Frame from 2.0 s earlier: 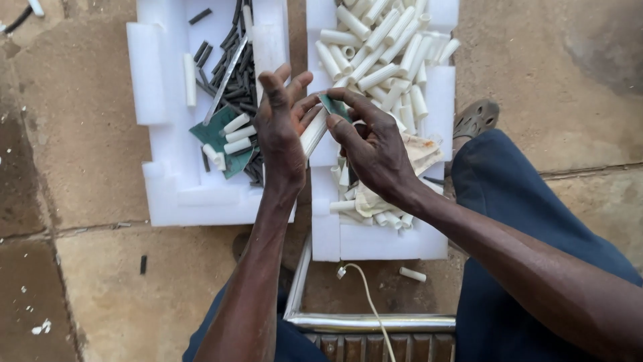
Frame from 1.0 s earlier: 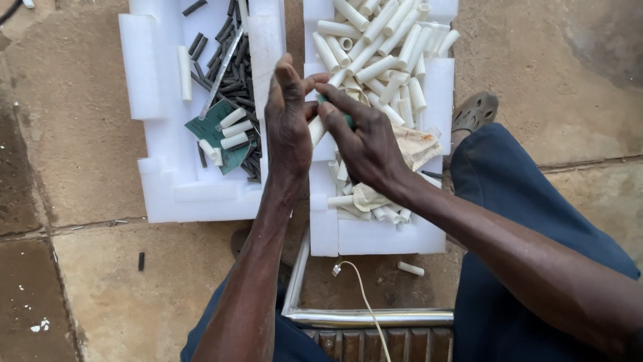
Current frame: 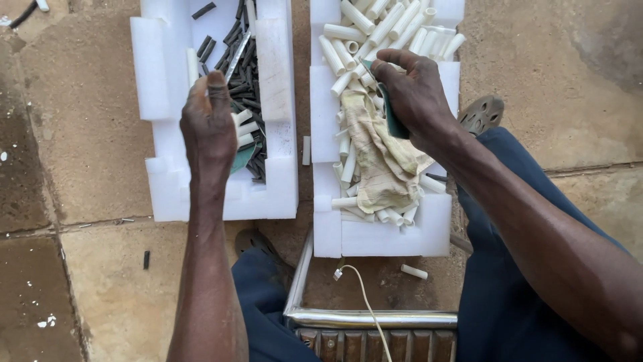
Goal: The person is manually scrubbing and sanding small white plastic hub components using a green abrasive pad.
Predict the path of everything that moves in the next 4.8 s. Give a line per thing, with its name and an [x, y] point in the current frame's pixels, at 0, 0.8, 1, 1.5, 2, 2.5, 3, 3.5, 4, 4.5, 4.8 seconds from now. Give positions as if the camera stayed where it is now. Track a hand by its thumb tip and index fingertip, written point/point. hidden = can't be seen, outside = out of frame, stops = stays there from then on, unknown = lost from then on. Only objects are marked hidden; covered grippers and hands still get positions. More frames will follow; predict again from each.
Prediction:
green-backed abrasive pad: [388, 104] [391, 92] [387, 94] [360, 99] [350, 112] [382, 109] [341, 118] [342, 114] [331, 119] [356, 114] [339, 97]
white plastic tube: hidden [337, 166] [345, 167] [304, 149] [297, 126] [322, 122] [319, 129] [317, 129] [321, 133] [321, 125] [321, 119]
left hand: [219, 78]/[212, 76] [335, 174]/[334, 180] [350, 177]/[345, 178] [306, 138]/[316, 127] [287, 100]/[305, 110] [301, 90]/[331, 107] [296, 92]/[333, 110] [293, 94]/[334, 105] [298, 95]/[334, 108] [321, 95]/[339, 98] [284, 90]/[334, 99]
right hand: [372, 66]/[370, 60] [383, 47]/[369, 54] [370, 54]/[357, 54] [363, 62]/[336, 89] [353, 77]/[328, 104] [393, 84]/[366, 98] [338, 141]/[329, 110] [333, 136]/[327, 106] [325, 136]/[329, 97] [336, 130]/[341, 109] [347, 104]/[335, 91]

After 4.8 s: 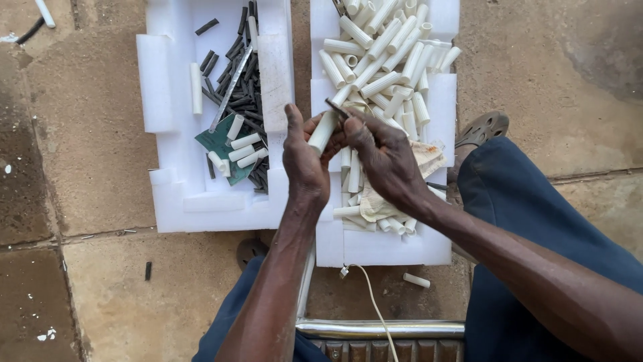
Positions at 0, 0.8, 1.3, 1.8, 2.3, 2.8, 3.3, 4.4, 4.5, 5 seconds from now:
green-backed abrasive pad: [341, 112] [331, 139] [355, 81] [312, 149] [323, 121] [331, 122] [331, 125] [334, 127] [339, 118] [349, 96]
white plastic tube: [323, 132] [319, 122] [306, 130] [319, 131] [319, 143] [323, 145] [327, 146] [324, 151] [335, 146] [342, 106]
left hand: [287, 105]/[335, 112] [284, 96]/[333, 120] [251, 106]/[325, 108] [265, 108]/[334, 109] [272, 115]/[334, 125] [310, 111]/[346, 127] [277, 114]/[337, 118] [278, 112]/[328, 116] [294, 107]/[342, 112] [331, 102]/[353, 100]
right hand: [348, 118]/[336, 105] [333, 150]/[325, 125] [361, 101]/[355, 82] [319, 167]/[312, 128] [335, 136]/[332, 112] [333, 132]/[332, 116] [342, 133]/[334, 114] [329, 142]/[326, 113] [339, 131]/[338, 109] [356, 112]/[350, 93]

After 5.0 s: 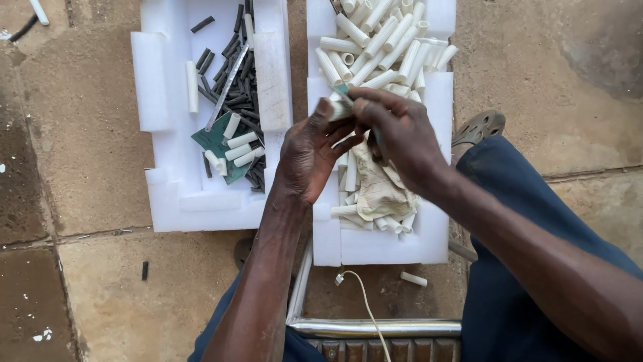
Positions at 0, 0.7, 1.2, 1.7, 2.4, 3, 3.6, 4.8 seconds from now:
green-backed abrasive pad: [346, 98] [343, 116] [347, 97] [346, 118] [378, 103] [340, 122] [340, 129] [352, 100]
white plastic tube: [339, 108] [321, 114] [334, 106] [348, 112] [367, 119] hidden hidden [335, 112]
left hand: [328, 103]/[350, 101] [314, 106]/[336, 95] [318, 101]/[348, 99] [318, 102]/[337, 108] [380, 134]/[376, 103] [342, 127]/[343, 99] [336, 125]/[346, 97] [331, 120]/[353, 104]
right hand: [352, 113]/[347, 95] [347, 126]/[338, 97] [355, 107]/[350, 94] [342, 127]/[339, 88] [371, 96]/[365, 88] [347, 132]/[336, 109] [343, 143]/[334, 110] [360, 116]/[350, 78]

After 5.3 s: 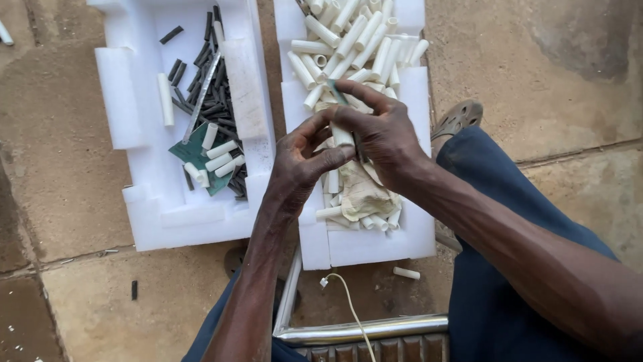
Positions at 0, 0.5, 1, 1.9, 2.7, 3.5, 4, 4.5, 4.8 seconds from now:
green-backed abrasive pad: [345, 109] [312, 121] [331, 105] [321, 109] [361, 79] [359, 61] [348, 60] [338, 68] [313, 95]
white plastic tube: [342, 134] [321, 126] [299, 117] [294, 122] [215, 135] [233, 137] stops
white plastic tube: [330, 212] [330, 212] [330, 212] [330, 212] [330, 212] [331, 204] [332, 200] [321, 163] [272, 176]
left hand: [355, 153]/[345, 109] [306, 136]/[309, 102] [290, 130]/[317, 101] [291, 128]/[310, 108] [192, 128]/[233, 136] [329, 219]/[333, 220] [323, 214]/[319, 209] [306, 168]/[304, 145] [243, 151]/[272, 150]
right hand: [325, 110]/[332, 85] [319, 131]/[310, 108] [326, 116]/[323, 91] [317, 131]/[307, 94] [362, 68]/[355, 55] [363, 60]/[352, 52] [353, 68]/[343, 60] [345, 73]/[339, 72] [326, 100]/[314, 97]

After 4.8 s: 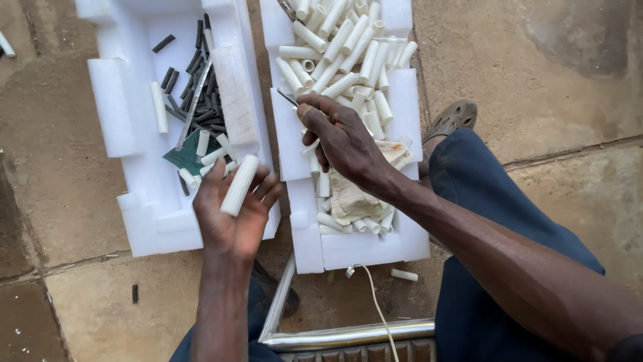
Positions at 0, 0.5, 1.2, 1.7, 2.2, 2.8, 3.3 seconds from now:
green-backed abrasive pad: [291, 101] [283, 142] [266, 169] [290, 126] [289, 129] [284, 142] [271, 167]
white plastic tube: [239, 185] [227, 168] [219, 161] [221, 167] [210, 170] [197, 183] [199, 189]
left hand: [223, 157]/[254, 155] [221, 128]/[276, 134] [204, 126]/[276, 127] [209, 132]/[276, 126] [207, 122]/[276, 123] [189, 127]/[239, 108] [192, 129]/[220, 100]
right hand: [303, 106]/[294, 102] [277, 156]/[281, 116] [270, 189]/[262, 144] [282, 150]/[282, 108] [280, 138]/[283, 98] [274, 165]/[270, 130] [266, 180]/[261, 142]

